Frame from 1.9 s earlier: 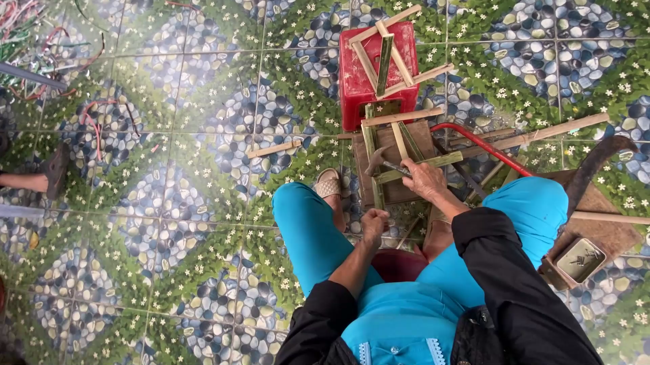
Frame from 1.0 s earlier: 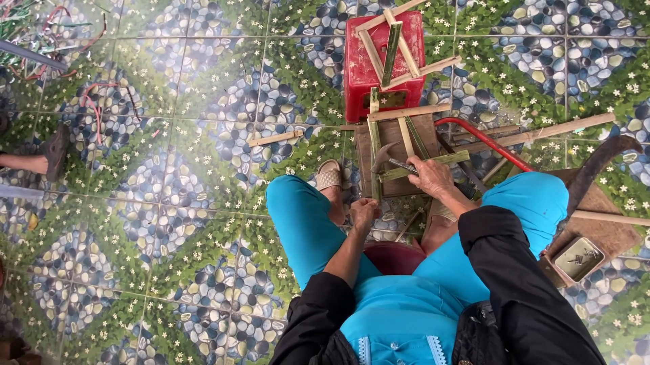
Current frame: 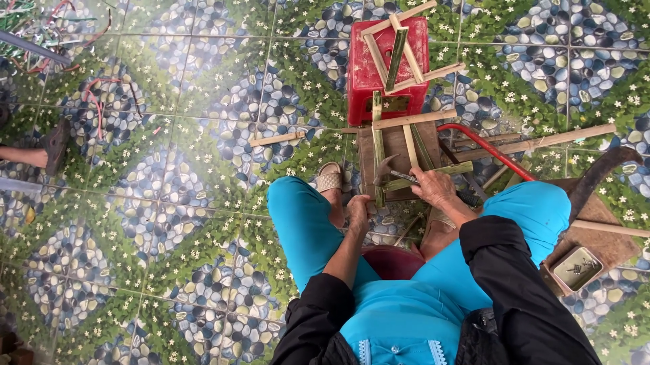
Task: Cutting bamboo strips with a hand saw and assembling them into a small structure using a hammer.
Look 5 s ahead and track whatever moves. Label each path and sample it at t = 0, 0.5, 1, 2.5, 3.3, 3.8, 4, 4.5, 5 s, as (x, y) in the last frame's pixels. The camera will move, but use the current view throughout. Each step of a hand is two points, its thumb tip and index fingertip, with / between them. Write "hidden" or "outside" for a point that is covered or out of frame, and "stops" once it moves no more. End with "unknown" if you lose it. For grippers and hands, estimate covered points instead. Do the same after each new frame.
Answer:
claw hammer: (403, 176) (404, 176) (399, 179) (397, 182) (396, 179) (388, 197) (390, 198) (401, 194) (412, 196)
long flat bamboo strip: (378, 149) (378, 145) (375, 144) (378, 138) (378, 135) stops
left hand: (366, 198)/(368, 198) (391, 206)/(373, 188) (381, 201)/(386, 207) (375, 198)/(377, 200) (373, 206)/(372, 205) (389, 210)/(379, 193) (387, 212)/(372, 189) (393, 213)/(394, 212) (369, 197)/(369, 194)
right hand: (413, 188)/(413, 176) (413, 189)/(413, 177) (408, 190)/(408, 178) (403, 194)/(406, 182) (403, 188)/(403, 175) (386, 207)/(393, 210) (390, 210)/(396, 213) (391, 208)/(396, 210) (409, 209)/(408, 212)

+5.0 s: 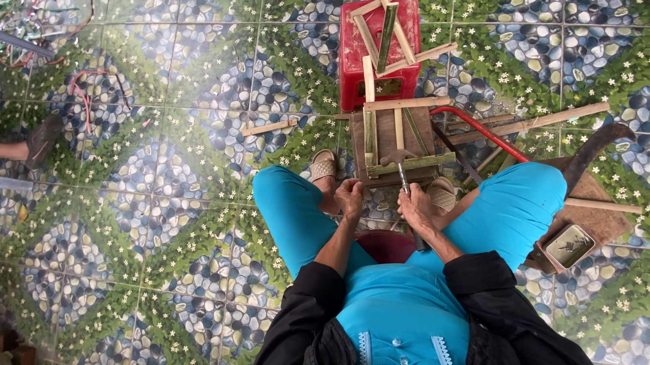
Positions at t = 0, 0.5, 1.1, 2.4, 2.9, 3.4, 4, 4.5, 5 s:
left hand: (362, 183)/(362, 181) (368, 171)/(367, 167) (370, 171)/(370, 168) (372, 172)/(373, 171) stops
right hand: (401, 194)/(401, 197) (407, 196)/(407, 200) (410, 200)/(409, 202) (407, 202)/(407, 205) (408, 202)/(409, 204) (410, 202)/(414, 195) (398, 201)/(403, 194) stops

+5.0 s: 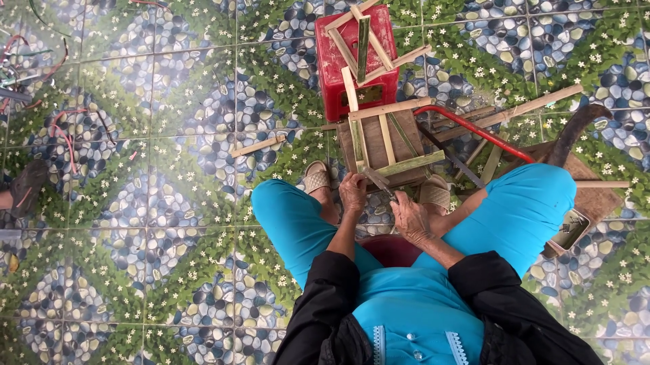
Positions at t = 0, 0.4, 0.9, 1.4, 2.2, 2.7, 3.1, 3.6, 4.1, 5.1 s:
claw hammer: (387, 191) (388, 186) (387, 188) (385, 189) (385, 190) (388, 188) (387, 187) (389, 186) (390, 185) (375, 171)
right hand: (391, 204)/(395, 197) (392, 201)/(395, 194) (392, 202)/(396, 197) (392, 203)/(398, 200) (389, 204)/(395, 201) (391, 201)/(397, 198) (391, 200)/(397, 196) (392, 202)/(398, 200) (394, 200)/(399, 200) (376, 176)/(385, 184)

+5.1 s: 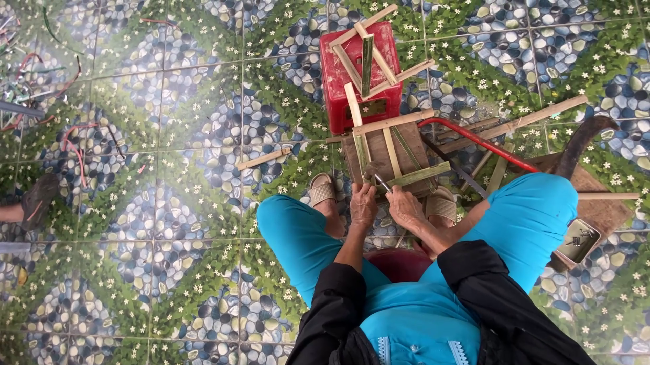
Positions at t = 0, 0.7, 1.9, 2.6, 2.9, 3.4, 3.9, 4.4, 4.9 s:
claw hammer: (383, 184) (388, 183) (397, 191) (399, 195) (396, 199) (397, 194) (398, 192) (390, 179) (391, 174)
right hand: (385, 189)/(393, 196) (390, 191)/(396, 198) (401, 205)/(406, 207) (404, 211)/(409, 210) (402, 214)/(408, 214) (403, 212)/(410, 209) (403, 207)/(409, 204) (389, 187)/(398, 188) (394, 183)/(401, 182)

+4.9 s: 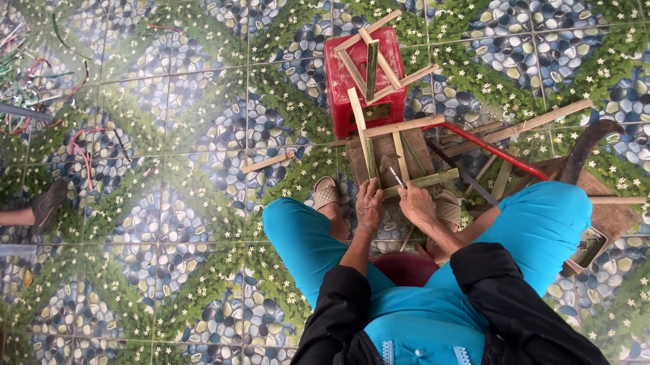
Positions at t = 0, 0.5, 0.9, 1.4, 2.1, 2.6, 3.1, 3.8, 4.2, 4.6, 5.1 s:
claw hammer: (397, 177) (389, 183) (391, 182) (400, 200) stops
right hand: (400, 186)/(407, 186) (394, 193)/(400, 187) (395, 192)/(402, 192) (407, 213)/(411, 216) (407, 213)/(410, 215) (407, 212)/(411, 212) (408, 215)/(414, 213) (408, 218)/(413, 217) (410, 217)/(415, 215) (406, 215)/(412, 213) (405, 211)/(410, 207)

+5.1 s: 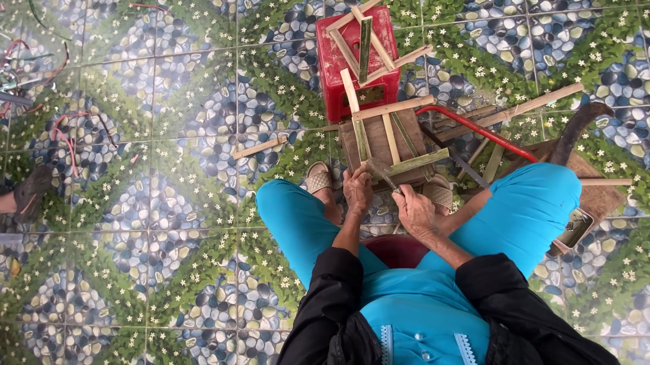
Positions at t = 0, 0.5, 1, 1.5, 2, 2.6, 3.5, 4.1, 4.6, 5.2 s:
left hand: (367, 177)/(370, 178) (369, 178)/(373, 178) (370, 179)/(372, 178) (370, 183)/(374, 181) (370, 178)/(370, 179) (375, 176)/(374, 175) (370, 178)/(370, 178) (372, 177)/(369, 180) (372, 174)/(369, 174) (370, 186)/(371, 165)

